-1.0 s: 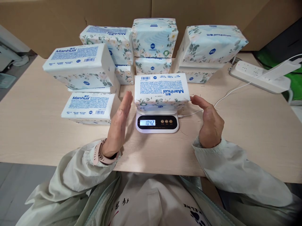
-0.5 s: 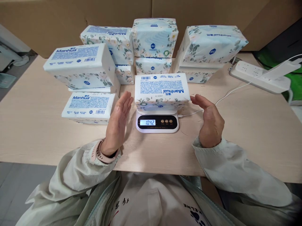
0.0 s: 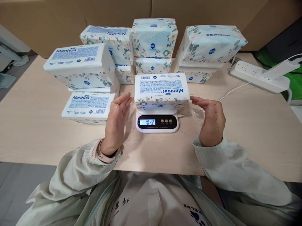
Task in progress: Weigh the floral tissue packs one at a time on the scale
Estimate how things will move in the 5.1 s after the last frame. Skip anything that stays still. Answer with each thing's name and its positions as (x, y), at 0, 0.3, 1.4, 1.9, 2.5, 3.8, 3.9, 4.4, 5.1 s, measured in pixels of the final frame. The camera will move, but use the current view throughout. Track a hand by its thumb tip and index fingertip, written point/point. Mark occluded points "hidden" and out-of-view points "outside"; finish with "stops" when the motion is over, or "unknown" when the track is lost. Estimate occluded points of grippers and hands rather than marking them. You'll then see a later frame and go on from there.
floral Manhua tissue pack: (162, 92) (161, 92) (73, 92) stops
floral Manhua tissue pack: (212, 44) (212, 44) (212, 44) (207, 46) (164, 98) (160, 91) stops
left hand: (116, 103)/(129, 97) (129, 107)/(139, 90) (146, 65)/(170, 45) (181, 29)/(188, 27) (127, 126)/(135, 95) (120, 114)/(124, 92) (119, 114)/(124, 92) (117, 113)/(127, 92) (118, 112)/(129, 92)
right hand: (208, 106)/(197, 103) (189, 106)/(180, 91) (289, 38)/(245, 37) unknown

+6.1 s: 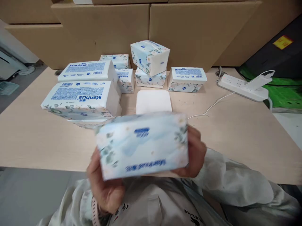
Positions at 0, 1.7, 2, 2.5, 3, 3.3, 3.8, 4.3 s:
floral Manhua tissue pack: (143, 145) (88, 138) stops
floral Manhua tissue pack: (187, 79) (201, 77) (168, 99) (159, 101) stops
left hand: (125, 181)/(99, 148) (190, 77)/(191, 76) (158, 121)/(151, 100) (125, 124)/(124, 108) (119, 119)/(128, 108) (120, 119)/(131, 108) (120, 119)/(132, 109) (121, 119)/(133, 108)
right hand: (164, 167)/(176, 129) (224, 89)/(217, 74) (193, 124)/(190, 95) (198, 124)/(199, 105) (196, 121)/(194, 104) (195, 122)/(192, 105) (193, 122)/(188, 106) (193, 122)/(187, 106)

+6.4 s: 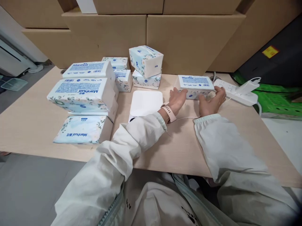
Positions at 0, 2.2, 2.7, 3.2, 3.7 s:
floral Manhua tissue pack: (195, 87) (183, 75) stops
right hand: (199, 97)/(211, 89) (171, 114)/(181, 93) (176, 117)/(181, 99) (176, 117)/(180, 100) (174, 117)/(177, 100)

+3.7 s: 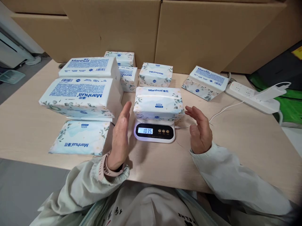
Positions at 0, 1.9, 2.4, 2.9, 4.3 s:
floral Manhua tissue pack: (159, 104) (218, 97) (214, 98) stops
floral Manhua tissue pack: (156, 75) (156, 75) (161, 77) (163, 68) (160, 96)
left hand: (123, 116)/(129, 101) (209, 93)/(203, 88) (148, 51)/(147, 49) (151, 55)/(150, 51) (114, 115)/(128, 102)
right hand: (188, 127)/(194, 108) (212, 104)/(228, 98) (196, 86)/(190, 79) unknown

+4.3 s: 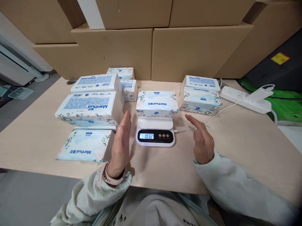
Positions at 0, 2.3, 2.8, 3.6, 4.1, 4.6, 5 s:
floral Manhua tissue pack: (85, 145) (85, 145) (85, 145) (85, 145) (134, 143) (156, 108) (157, 106)
floral Manhua tissue pack: (157, 104) (235, 53) (221, 63) (207, 73) stops
right hand: (193, 130)/(189, 116) (247, 67)/(251, 43) unknown

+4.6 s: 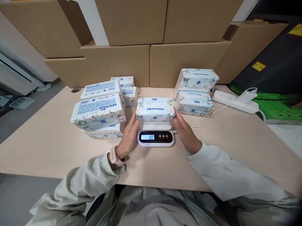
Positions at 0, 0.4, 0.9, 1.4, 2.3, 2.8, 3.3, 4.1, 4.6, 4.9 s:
floral Manhua tissue pack: (99, 111) (99, 111) (99, 111) (99, 111) (99, 111) (99, 111) (99, 111) (99, 111) (107, 107) (154, 105)
floral Manhua tissue pack: (155, 110) (156, 108) (156, 108) (156, 108) (156, 108) (155, 107) (154, 91) (150, 91) stops
left hand: (139, 119)/(139, 107) (133, 122)/(135, 109) (129, 122)/(134, 110) (128, 122)/(128, 110) (133, 125)/(134, 110) (145, 109)/(141, 100) (151, 92)/(153, 84) unknown
right hand: (173, 119)/(172, 105) (187, 121)/(181, 111) (188, 121)/(178, 113) (188, 120)/(177, 115) (187, 121)/(176, 115) (160, 114)/(165, 103) (158, 97)/(160, 88) (144, 105)/(137, 106) (133, 117)/(127, 99) (175, 117)/(169, 102)

